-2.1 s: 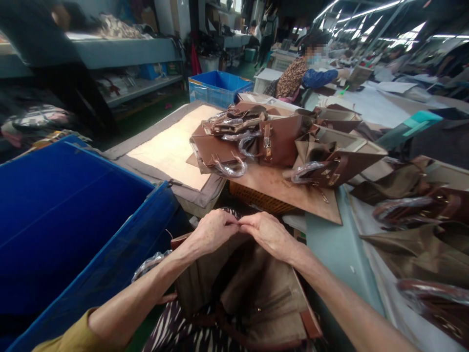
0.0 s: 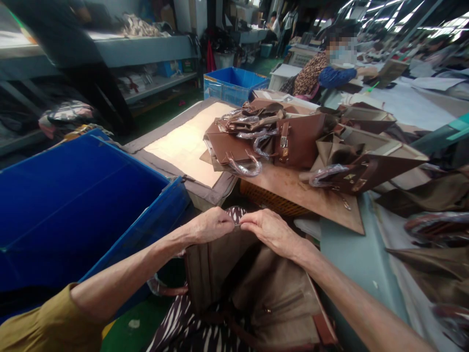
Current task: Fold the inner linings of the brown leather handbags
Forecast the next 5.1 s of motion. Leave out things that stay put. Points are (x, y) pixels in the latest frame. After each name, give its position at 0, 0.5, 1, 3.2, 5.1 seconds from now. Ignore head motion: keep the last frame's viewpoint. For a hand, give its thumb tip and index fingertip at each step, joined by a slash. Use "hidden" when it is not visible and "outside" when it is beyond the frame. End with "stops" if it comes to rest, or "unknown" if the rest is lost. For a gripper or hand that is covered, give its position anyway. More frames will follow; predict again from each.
brown leather handbag with olive lining: (253, 288) (249, 289) (249, 290) outside (267, 242)
left hand: (234, 226)/(222, 233) (220, 227)/(214, 240) (216, 236)/(215, 245) (226, 278)/(221, 276) (242, 226)/(231, 182)
right hand: (243, 226)/(241, 232) (241, 229)/(246, 241) (235, 231)/(245, 242) (244, 290)/(221, 275) (318, 240)/(315, 221)

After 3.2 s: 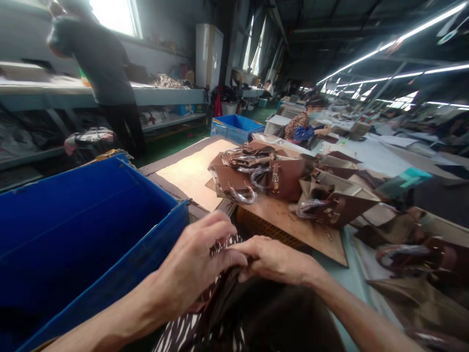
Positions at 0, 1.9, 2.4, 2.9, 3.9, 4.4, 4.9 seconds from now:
brown leather handbag with olive lining: (260, 308) (260, 256) (257, 262) (253, 281) (252, 275) (260, 273) (265, 271)
left hand: (235, 252)/(232, 251) (242, 237)/(233, 205) (222, 240)/(226, 235) (215, 241)/(227, 245) (221, 237)/(236, 239) (255, 239)/(263, 240) (260, 231)/(264, 234)
right hand: (243, 276)/(227, 267) (300, 258)/(299, 244) unknown

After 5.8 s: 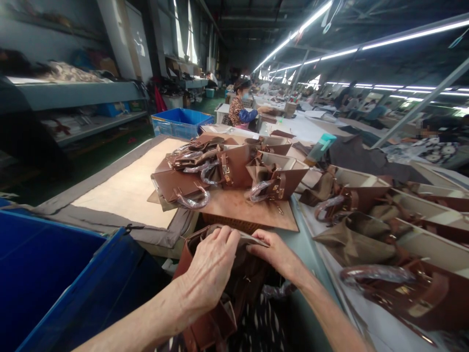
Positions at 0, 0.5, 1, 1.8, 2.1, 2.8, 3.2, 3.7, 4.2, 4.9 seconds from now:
brown leather handbag with olive lining: (224, 288) (226, 290) (227, 283) (227, 283) (226, 284) (223, 285) (223, 280) (223, 276) stops
left hand: (229, 257)/(239, 247) (232, 252)/(243, 249) (242, 250)/(255, 253) (238, 253)/(257, 251) (246, 256)/(248, 268) (240, 250)/(237, 260) (224, 236)/(223, 244) (220, 230)/(218, 234) stops
right hand: (247, 249)/(250, 249) (258, 257)/(254, 241) (259, 243)/(254, 239) (258, 254)/(254, 243) (256, 256)/(251, 248) (253, 247)/(247, 251) (252, 242)/(250, 251) (251, 238)/(250, 249) (250, 238)/(249, 249) (249, 240)/(247, 245)

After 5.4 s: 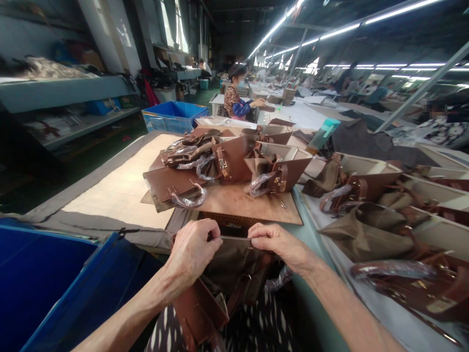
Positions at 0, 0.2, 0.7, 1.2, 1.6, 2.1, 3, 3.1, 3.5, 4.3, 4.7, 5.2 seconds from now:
brown leather handbag with olive lining: (221, 286) (219, 288) (236, 329) (239, 335) (237, 334) (235, 345) (230, 340) (230, 340) (234, 338) (231, 333) (230, 334) (225, 333)
left hand: (216, 239)/(215, 245) (216, 240)/(214, 246) (226, 280)/(224, 289) (232, 281)/(230, 291) (228, 279)/(229, 287) (226, 284)/(230, 279) (197, 284)/(223, 272) (203, 285)/(224, 268) (211, 276)/(225, 270) (217, 269)/(219, 277) (212, 277)/(221, 271) (194, 277)/(204, 282)
right hand: (251, 244)/(249, 249) (251, 244)/(245, 243) (272, 282)/(268, 289) (270, 281)/(273, 293) (268, 275)/(272, 294) (248, 278)/(241, 289) (246, 268)/(245, 275) (247, 268)/(243, 273) (250, 269)/(244, 274) (242, 275)/(239, 265) (231, 268)/(225, 275) (229, 268)/(226, 277)

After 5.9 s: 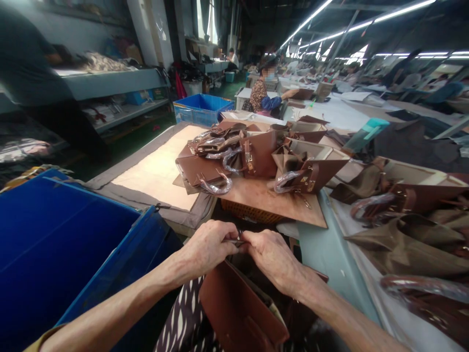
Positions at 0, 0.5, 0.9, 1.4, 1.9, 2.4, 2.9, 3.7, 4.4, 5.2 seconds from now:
brown leather handbag with olive lining: (253, 303) (272, 305) (264, 319) (220, 315) (219, 310) (217, 309) (220, 304) (217, 305) (216, 305) (211, 303)
left hand: (237, 247)/(239, 249) (254, 247)/(261, 227) (234, 263)/(252, 237) (212, 256)/(233, 244) (227, 247)/(230, 254) (237, 262)/(239, 272) (225, 246)/(228, 251) (228, 244)/(228, 250) (230, 243)/(237, 232) (206, 259)/(219, 246)
right hand: (248, 244)/(242, 250) (261, 237)/(262, 242) (269, 248)/(273, 256) (257, 257)/(263, 271) (256, 254)/(262, 266) (255, 247)/(258, 253) (253, 251)/(258, 257) (244, 244)/(244, 250) (242, 247)/(242, 248) (229, 241)/(221, 243)

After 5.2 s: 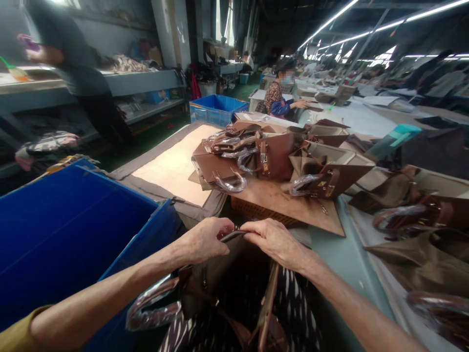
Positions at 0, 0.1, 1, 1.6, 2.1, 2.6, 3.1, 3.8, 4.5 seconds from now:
brown leather handbag with olive lining: (229, 293) (229, 294) (230, 293) (242, 268) (252, 290) (263, 296) (266, 296) (262, 296) (256, 294)
left hand: (224, 251)/(236, 241) (225, 249)/(237, 243) (234, 237)/(234, 244) (209, 239)/(218, 223) (223, 243)/(234, 240) (239, 251)/(244, 252) (242, 248)/(246, 251) (243, 247)/(245, 253) (225, 249)/(236, 235)
right hand: (247, 236)/(238, 238) (247, 236)/(239, 239) (246, 237)/(245, 243) (245, 213)/(244, 218) (263, 240)/(265, 253) (276, 253)/(275, 267) (274, 256)/(273, 266) (267, 256)/(264, 262) (258, 248)/(264, 264)

